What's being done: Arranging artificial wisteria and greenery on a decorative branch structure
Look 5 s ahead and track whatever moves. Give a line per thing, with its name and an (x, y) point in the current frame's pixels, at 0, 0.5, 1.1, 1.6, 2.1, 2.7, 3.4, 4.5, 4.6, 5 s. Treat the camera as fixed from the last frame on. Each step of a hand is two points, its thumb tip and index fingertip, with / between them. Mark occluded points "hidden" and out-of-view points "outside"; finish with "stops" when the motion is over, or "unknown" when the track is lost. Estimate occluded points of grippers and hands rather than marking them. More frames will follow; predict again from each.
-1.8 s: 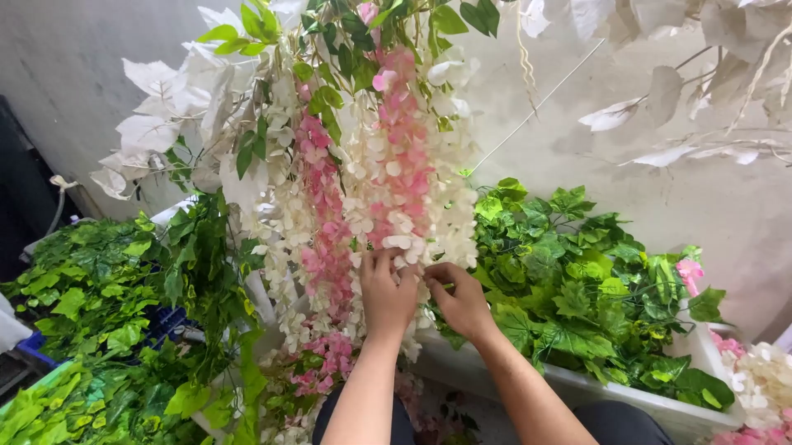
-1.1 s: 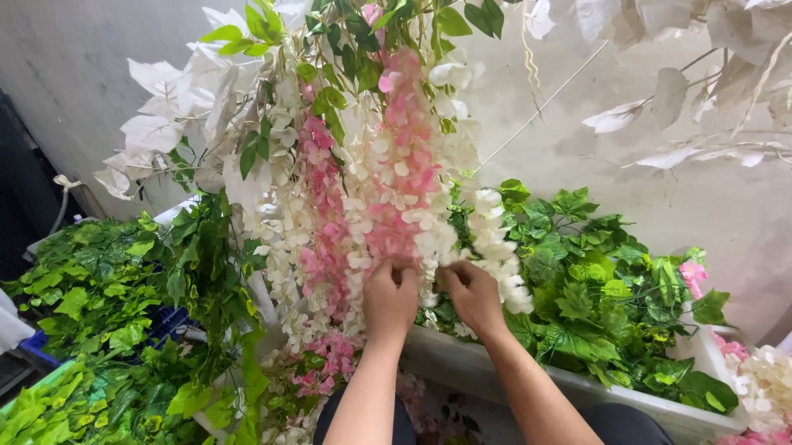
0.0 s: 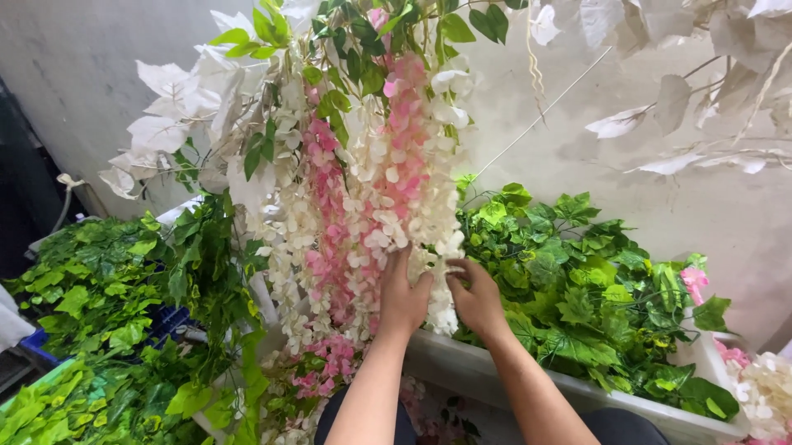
pink and white wisteria garland: (406, 183) (403, 181) (406, 181) (408, 181) (403, 179) (406, 177) (402, 177) (414, 166) stops
left hand: (430, 270)/(410, 243) (437, 278)/(426, 258) (433, 279)/(438, 273) (431, 274)/(436, 267) (428, 272)/(433, 263) (413, 269)/(404, 246) (418, 247)/(424, 236) (401, 237)/(395, 224) (401, 237)/(367, 213) (411, 239)/(401, 212)
right hand: (449, 279)/(446, 262) (445, 280)/(450, 247) (440, 284)/(430, 269) (433, 292)/(422, 262) (439, 285)/(431, 263) (454, 275)/(475, 240) (451, 251)/(446, 231) (407, 248)/(408, 233) (411, 253)/(423, 225) (417, 251)/(422, 224)

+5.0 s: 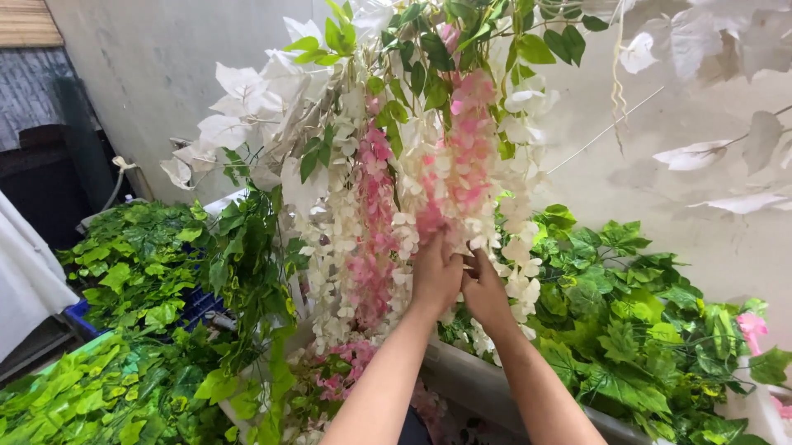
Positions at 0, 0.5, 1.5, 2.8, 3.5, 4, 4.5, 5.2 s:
white wisteria sprig with green stem: hidden hidden hidden outside (297, 438) (299, 434) (304, 421) (288, 402)
pink and white wisteria garland: (468, 179) (450, 187) (417, 260) stops
left hand: (458, 257)/(448, 228) (410, 267)/(412, 240) (293, 308)/(297, 293) (277, 430)/(276, 428) (278, 429)/(283, 420) (285, 429)/(296, 426) (277, 400)/(276, 400) (301, 424)/(296, 419)
right hand: (462, 270)/(468, 242) (440, 287)/(432, 276) (302, 308)/(299, 306) (297, 423)/(298, 429) (319, 427)/(329, 427) (305, 419)/(322, 411) (319, 398)/(322, 399) (292, 381)/(294, 377)

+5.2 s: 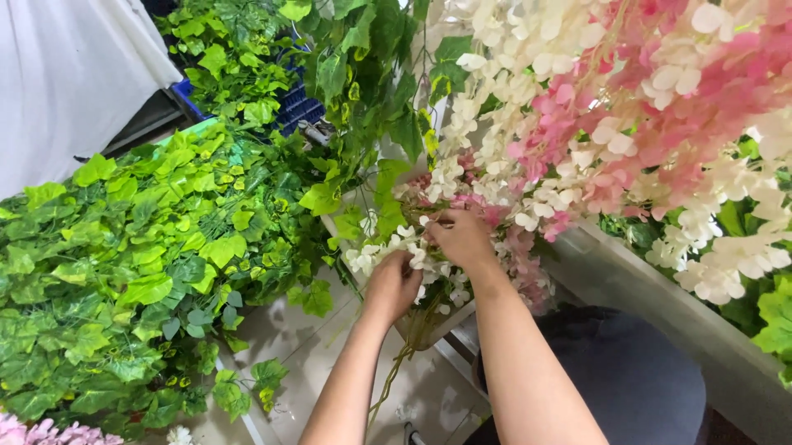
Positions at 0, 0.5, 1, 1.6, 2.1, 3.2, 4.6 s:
white wisteria sprig with green stem: (415, 250) (416, 251) (427, 242) (434, 236) (442, 233) (438, 224) (446, 231)
left hand: (421, 272)/(413, 265) (416, 268)/(414, 258) (394, 252)/(392, 249) (420, 264)/(417, 256) (435, 289)/(417, 251) (438, 217)/(445, 220) (439, 282)/(440, 261)
right hand: (427, 232)/(425, 226) (436, 242)/(437, 252) (462, 220)/(464, 228) (490, 162)/(481, 177) (445, 172)/(451, 187) (439, 273)/(447, 282) (475, 182)/(476, 210)

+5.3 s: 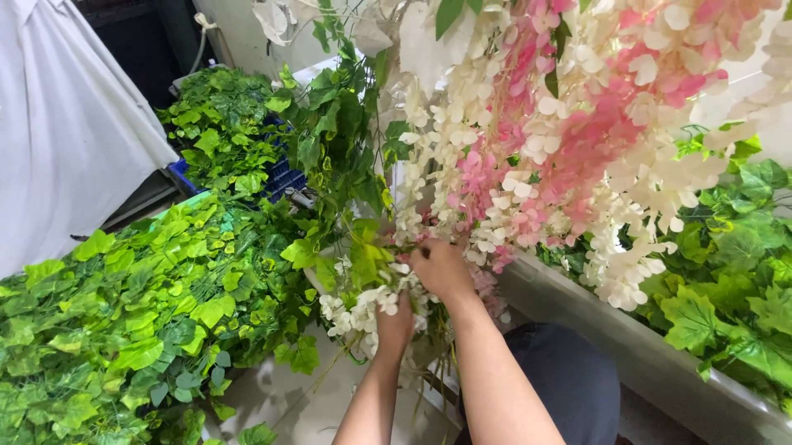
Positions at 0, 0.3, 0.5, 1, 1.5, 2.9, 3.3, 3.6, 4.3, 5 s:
white wisteria sprig with green stem: (384, 274) (376, 273) (372, 272) (350, 255) (399, 252) (394, 214) (414, 200) (412, 190) (408, 199) (388, 211)
left hand: (407, 283)/(397, 288) (391, 291)/(387, 292) (404, 290)/(401, 290) (376, 272)/(369, 267) (392, 280)/(376, 273) (431, 318)/(432, 304) (434, 334)/(429, 320) (435, 327)/(432, 329) (408, 276)/(410, 268) (387, 226)/(409, 222)
right hand: (410, 255)/(413, 256) (421, 289)/(422, 286) (423, 310)/(425, 317) (419, 320)/(421, 320) (401, 291)/(401, 287) (398, 236)/(391, 241) (414, 239)/(402, 248) (415, 225)/(399, 226) (418, 228)/(408, 234) (403, 250)/(403, 259)

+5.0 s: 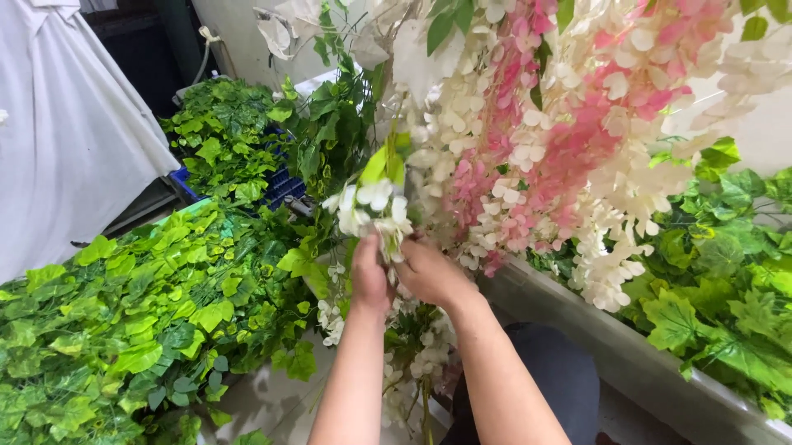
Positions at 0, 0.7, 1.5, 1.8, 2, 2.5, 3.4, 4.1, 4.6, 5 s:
white wisteria sprig with green stem: (381, 216) (419, 267) (614, 243) (733, 294) outside outside outside (777, 426) (791, 431) outside
left hand: (380, 230)/(400, 227) (448, 309)/(437, 298) (564, 258)/(573, 256) (660, 294)/(670, 291) (738, 333)/(747, 326) outside outside/(774, 357) (786, 382)/(774, 364) (761, 337)/(752, 332) outside
right hand: (395, 253)/(395, 262) (422, 238)/(412, 243) (687, 203)/(672, 190) outside outside outside outside outside/(791, 399) outside outside

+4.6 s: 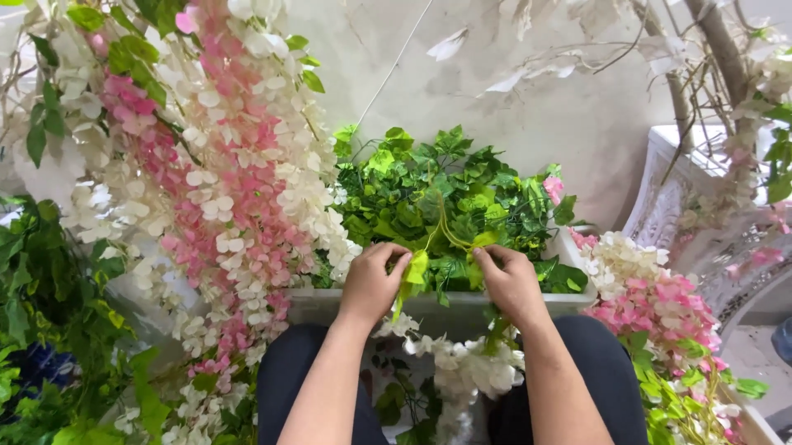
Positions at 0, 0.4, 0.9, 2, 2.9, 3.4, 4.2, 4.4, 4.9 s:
white wisteria sprig with green stem: (452, 303) (464, 304) (443, 305) (439, 297) (436, 297) (436, 278) (428, 287) (445, 290) (445, 296)
left hand: (409, 255)/(409, 255) (428, 269)/(432, 284) (440, 277)/(442, 269) (406, 254)/(410, 257) (432, 268)/(430, 275) (390, 265)/(388, 260) (417, 257)/(415, 261) (423, 258)/(426, 253) (408, 282)/(421, 236)
right hand: (473, 250)/(469, 257) (494, 244)/(478, 249) (469, 241)/(474, 243) (469, 251)/(462, 257) (457, 257)/(458, 246) (484, 253)/(488, 237) (431, 270)/(426, 274) (450, 255)/(443, 261) (470, 249)/(461, 255)

